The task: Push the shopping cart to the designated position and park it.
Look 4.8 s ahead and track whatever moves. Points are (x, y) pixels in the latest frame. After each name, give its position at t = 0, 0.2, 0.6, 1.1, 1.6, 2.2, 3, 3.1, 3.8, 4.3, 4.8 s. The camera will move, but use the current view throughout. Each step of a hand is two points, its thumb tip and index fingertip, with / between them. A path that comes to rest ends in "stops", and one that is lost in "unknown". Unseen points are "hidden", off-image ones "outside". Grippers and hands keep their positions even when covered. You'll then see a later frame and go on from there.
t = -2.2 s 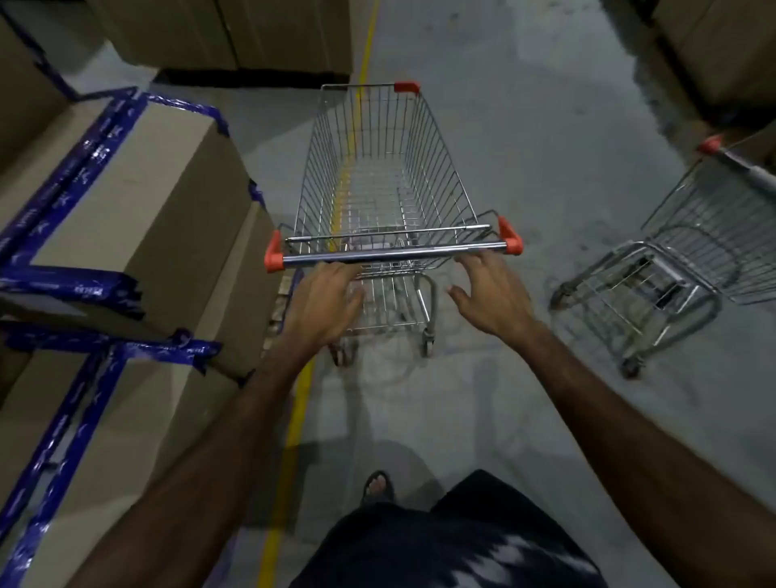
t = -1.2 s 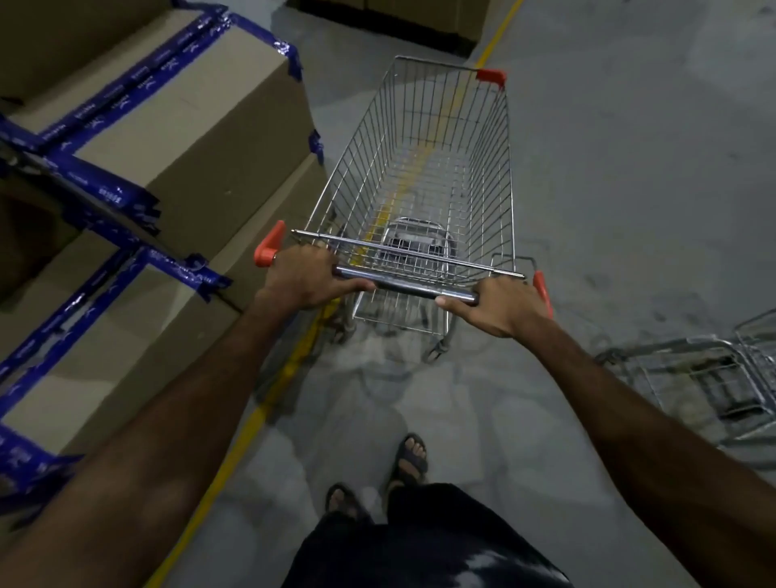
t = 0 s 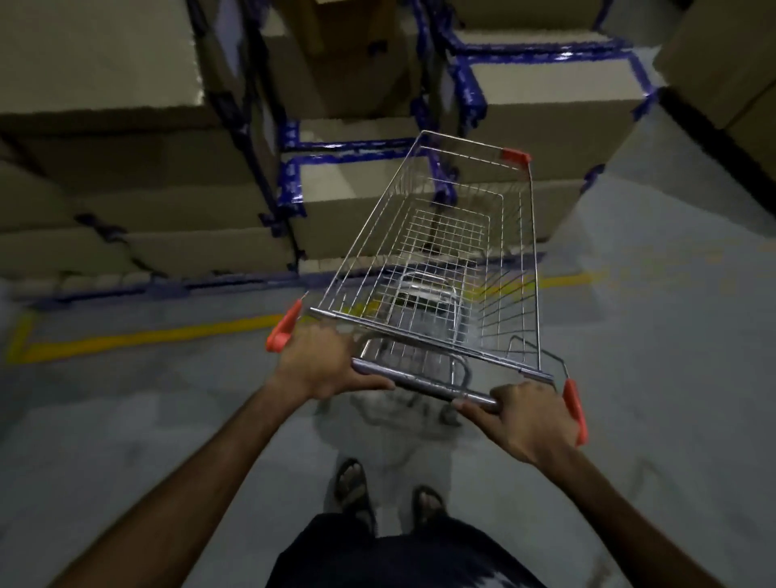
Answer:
wire shopping cart with one red front corner and chrome handle: (443, 255) (392, 260) (246, 315) outside outside outside outside outside outside outside outside
left hand: (390, 382)/(349, 356) (376, 405)/(310, 407) (307, 455)/(246, 489) (110, 525)/outside outside outside outside outside outside outside outside
right hand: (457, 400)/(505, 424) (442, 402)/(490, 407) (369, 409)/(416, 383) (178, 444)/(236, 389) outside/(0, 405) outside outside outside outside outside outside

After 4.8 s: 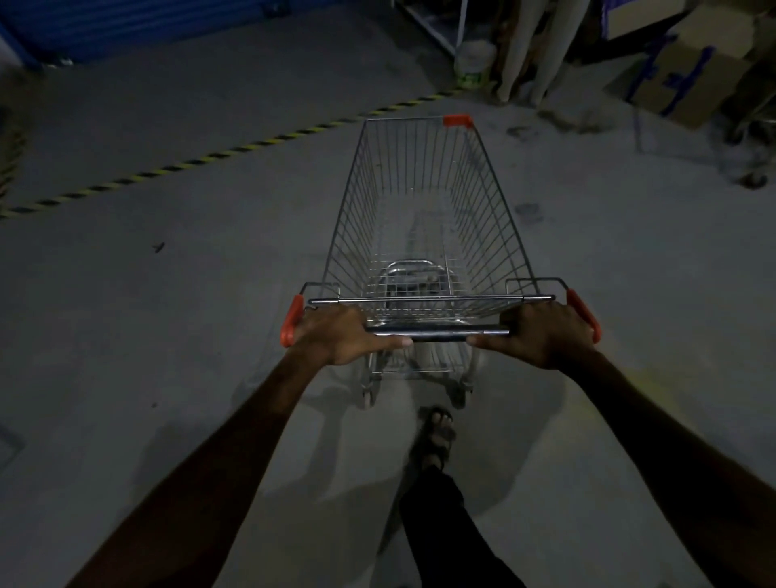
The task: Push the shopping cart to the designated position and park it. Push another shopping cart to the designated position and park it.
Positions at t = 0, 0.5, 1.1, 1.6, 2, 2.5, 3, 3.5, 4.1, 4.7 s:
wire shopping cart with one red front corner and chrome handle: (422, 218) (417, 52) outside outside outside outside outside outside outside outside
left hand: (414, 338)/(379, 332) (412, 143)/(382, 157) (397, 34)/(368, 59) outside/(371, 18) outside outside outside outside outside outside
right hand: (471, 340)/(512, 341) (449, 154)/(476, 168) (424, 42)/(448, 61) outside/(429, 9) outside outside outside outside outside outside

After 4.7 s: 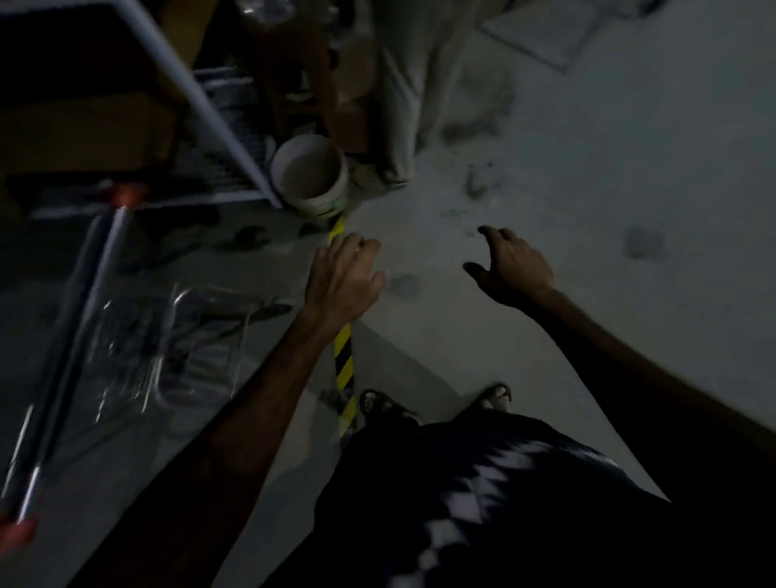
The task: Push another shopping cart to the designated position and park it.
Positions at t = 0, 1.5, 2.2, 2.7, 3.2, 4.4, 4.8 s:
left hand: (382, 274)/(370, 252) outside outside outside outside outside outside
right hand: (464, 262)/(484, 225) outside outside outside outside outside outside

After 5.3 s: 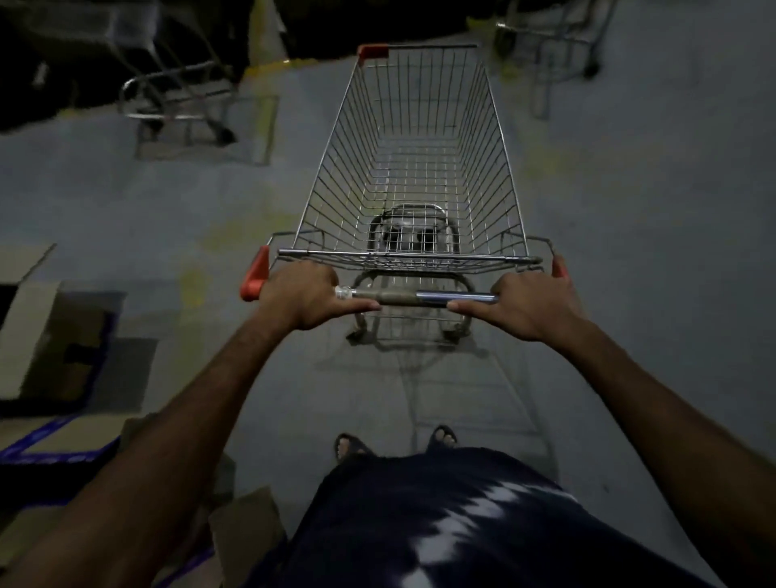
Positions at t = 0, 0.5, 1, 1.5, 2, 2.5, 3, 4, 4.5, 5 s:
wire shopping cart with one red front corner and taped handle: (415, 170) (633, 183) outside outside outside outside outside outside outside hidden
left hand: (376, 306)/(320, 304) (548, 278)/(489, 245) (684, 244)/(634, 202) outside outside outside outside outside unknown
right hand: (453, 300)/(507, 319) (637, 310)/(670, 362) (754, 301)/(762, 364) outside outside outside outside outside unknown

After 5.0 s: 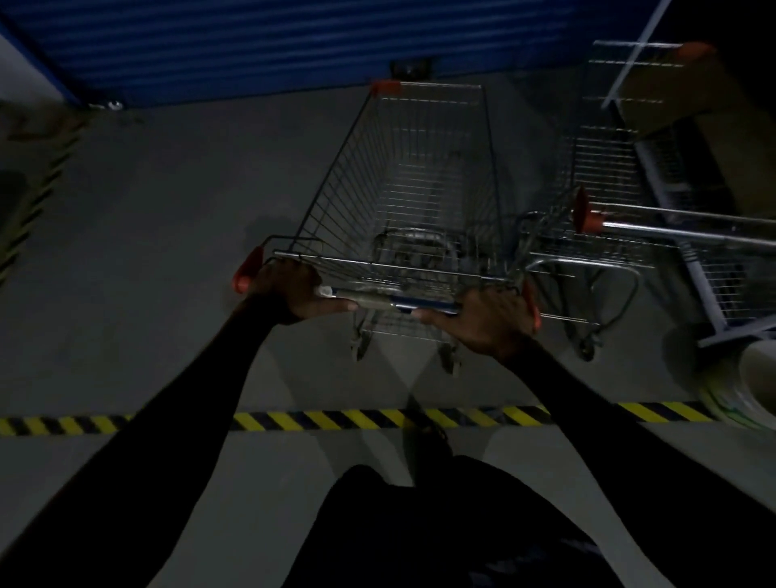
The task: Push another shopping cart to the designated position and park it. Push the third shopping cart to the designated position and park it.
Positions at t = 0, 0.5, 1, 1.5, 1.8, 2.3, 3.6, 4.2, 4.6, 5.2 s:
wire shopping cart with one red front corner and taped handle: (415, 192) (444, 149) (463, 148) (445, 160) (445, 160) hidden hidden hidden hidden hidden
left hand: (358, 307)/(314, 304) (373, 213)/(341, 216) (360, 209)/(348, 195) (503, 309)/(506, 302) (607, 494)/(635, 490) outside unknown
right hand: (419, 311)/(472, 328) (424, 218)/(460, 243) (403, 202)/(434, 238) (535, 339)/(555, 345) outside outside unknown

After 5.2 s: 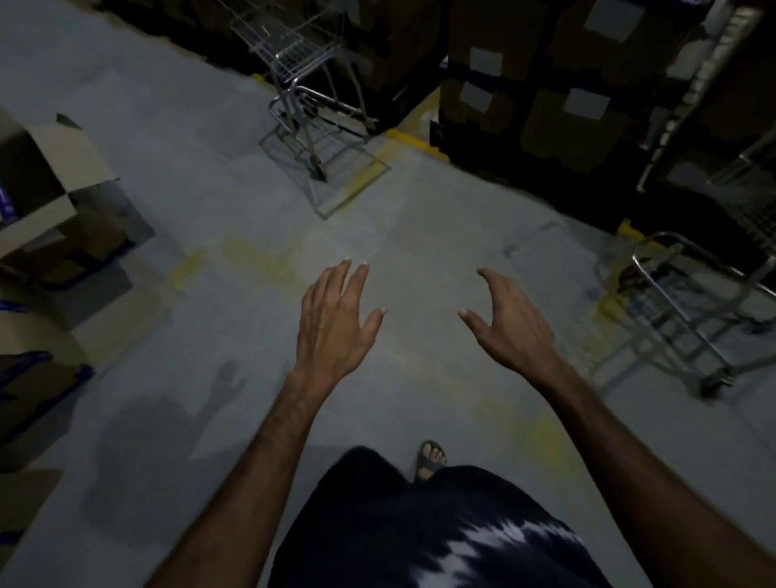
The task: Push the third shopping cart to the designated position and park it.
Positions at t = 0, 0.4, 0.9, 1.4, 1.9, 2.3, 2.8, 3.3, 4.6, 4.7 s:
wire shopping cart with two red front corners and labelled handle: (297, 36) (297, 36) (297, 36) (297, 36) (297, 36) (297, 36) outside outside (316, 123) (321, 147)
left hand: (379, 309)/(360, 267) (389, 196)/(371, 174) (396, 67)/(382, 49) outside outside outside outside outside (387, 113)/(425, 149) (390, 132)/(430, 164)
right hand: (464, 307)/(485, 268) (457, 187)/(473, 161) (440, 60)/(454, 43) outside outside outside outside outside (352, 86)/(325, 106) (351, 104)/(322, 126)

